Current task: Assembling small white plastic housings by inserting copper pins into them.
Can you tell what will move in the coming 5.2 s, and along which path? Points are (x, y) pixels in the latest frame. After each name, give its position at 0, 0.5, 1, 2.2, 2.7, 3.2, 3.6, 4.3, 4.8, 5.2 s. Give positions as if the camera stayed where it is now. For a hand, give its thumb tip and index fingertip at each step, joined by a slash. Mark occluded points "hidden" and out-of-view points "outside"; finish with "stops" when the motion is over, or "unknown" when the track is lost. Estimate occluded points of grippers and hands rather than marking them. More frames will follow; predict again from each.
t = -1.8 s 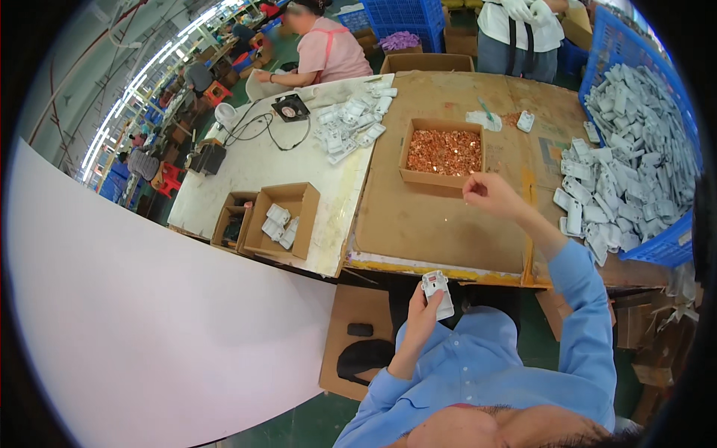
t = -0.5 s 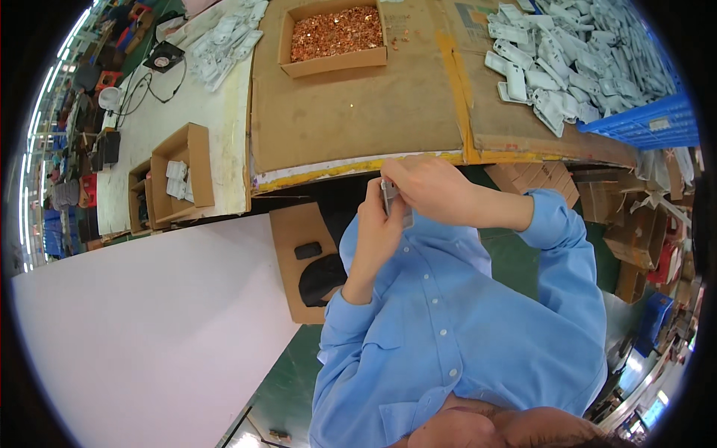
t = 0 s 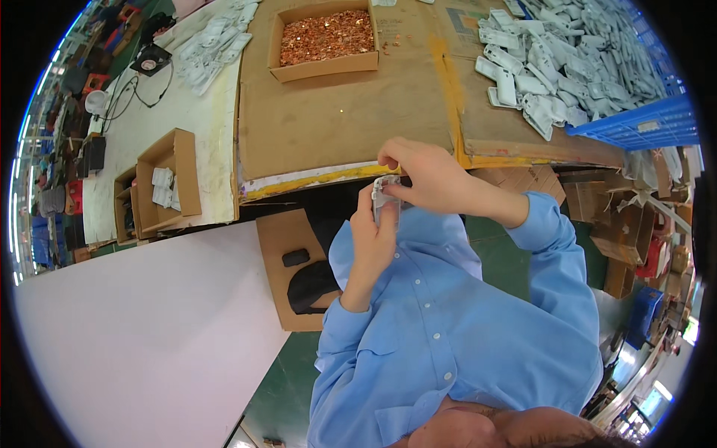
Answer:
white plastic housing: (385, 198) (386, 201) (391, 204) (381, 189) (197, 94) hidden hidden hidden hidden hidden
white plastic housing: (506, 87) (506, 87) (506, 87) (506, 87) (505, 89) (499, 89) (362, 164) (359, 186) (361, 168) (362, 213)
left hand: (390, 201)/(387, 185) (383, 193)/(391, 187) (390, 194)/(398, 190) (378, 192)/(378, 190) (196, 101)/(188, 107) (337, 103)/(333, 90) (351, 159)/(352, 152) (355, 174)/(359, 169) (355, 157)/(358, 153) (354, 197)/(357, 191)
right hand: (392, 182)/(390, 161) (391, 187)/(394, 176) (397, 190)/(401, 179) (402, 173)/(402, 154) (499, 93)/(508, 79) (490, 99)/(499, 80) (405, 165)/(398, 151) (352, 31)/(351, 27) (349, 23)/(343, 20) (348, 19)/(344, 15)

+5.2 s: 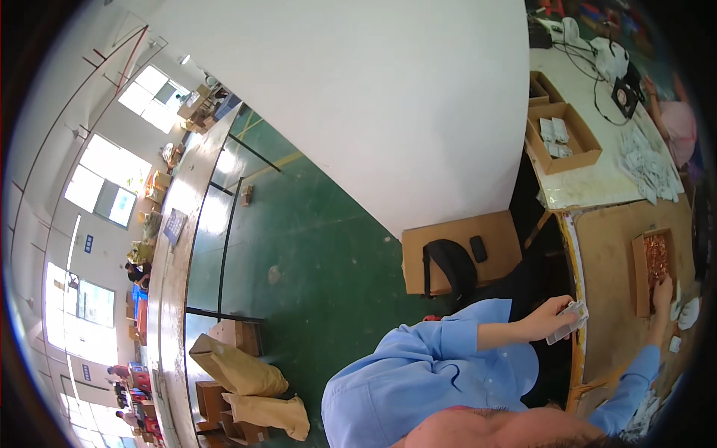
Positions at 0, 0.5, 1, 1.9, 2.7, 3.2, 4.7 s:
white plastic housing: (568, 321) (532, 315) (542, 329) (563, 395) (572, 418) (580, 396) (579, 379)
left hand: (577, 314)/(577, 315) (545, 310)/(547, 311) (544, 332)/(548, 330) (542, 379)/(570, 374) (552, 397)/(572, 398) (568, 378)/(576, 382) (569, 370)/(569, 372)
right hand: (661, 280)/(663, 276) (664, 284)/(666, 280) (657, 307)/(658, 305) (563, 380)/(566, 381) (568, 406)/(571, 411) (570, 388)/(574, 396) (570, 378)/(572, 386)

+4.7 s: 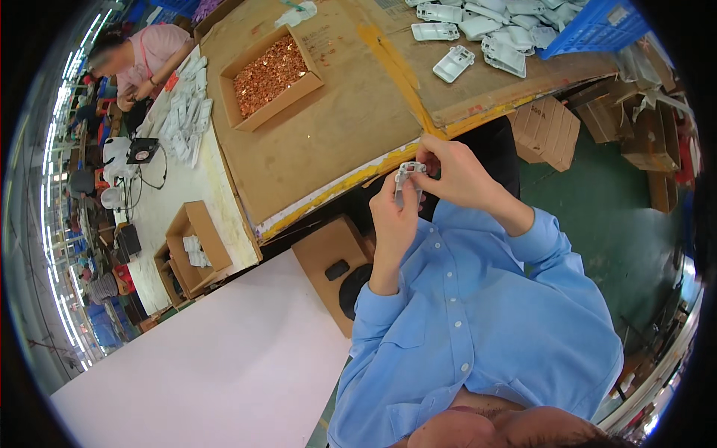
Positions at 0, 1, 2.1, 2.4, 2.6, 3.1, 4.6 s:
white plastic housing: (409, 186) (230, 153) hidden hidden hidden hidden hidden
white plastic housing: (454, 64) (463, 55) (327, 228) (328, 262) (324, 271) (326, 264) (382, 191)
left hand: (409, 178)/(413, 170) (226, 161)/(231, 164) (339, 226)/(328, 221) (340, 262)/(328, 258) (335, 271)/(323, 269) (330, 266)/(321, 261) (375, 187)/(372, 172)
right hand: (417, 175)/(427, 161) (442, 86)/(430, 62) (279, 93)/(275, 86) (281, 61)/(275, 60) (284, 47)/(276, 45) (276, 44)/(277, 41) (399, 84)/(398, 86)

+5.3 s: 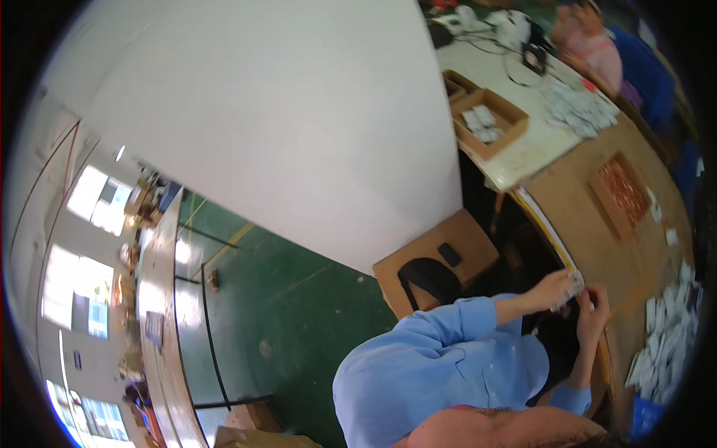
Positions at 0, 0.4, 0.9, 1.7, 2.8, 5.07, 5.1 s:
white plastic housing: (567, 290) (566, 287) (568, 298) (572, 297) (566, 303) (558, 132) (558, 132)
white plastic housing: hidden (652, 304) (652, 304) (652, 304) (652, 304) (535, 277) (534, 278)
left hand: (570, 277)/(576, 279) (561, 269)/(572, 280) (567, 284)/(575, 291) (569, 296)/(570, 301) (564, 303)/(565, 306) (545, 267)/(550, 265) (545, 268)/(550, 266)
right hand: (584, 288)/(584, 287) (575, 289)/(576, 287) (575, 293)/(581, 291) (574, 298)/(582, 298) (571, 305)/(579, 304) (605, 236)/(607, 231) (612, 224)/(614, 220)

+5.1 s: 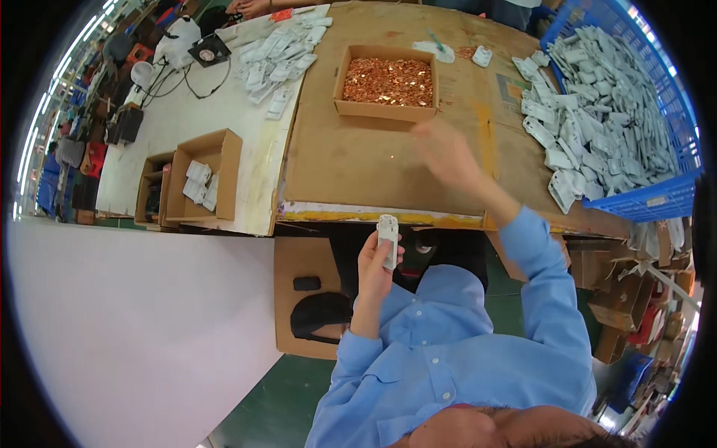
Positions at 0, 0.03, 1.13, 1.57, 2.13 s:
white plastic housing: (388, 241) (388, 243) (391, 254) (400, 242) (412, 240)
small copper pin: hidden hidden (399, 96) (439, 178) hidden
left hand: (385, 239)/(389, 227) (385, 240)/(388, 229) (398, 259)/(391, 244) (416, 248)/(412, 232) (422, 244)/(423, 232)
right hand: (417, 153)/(416, 144) (415, 131)/(413, 124) (398, 97)/(399, 94) (442, 181)/(436, 174) (438, 250)/(439, 248)

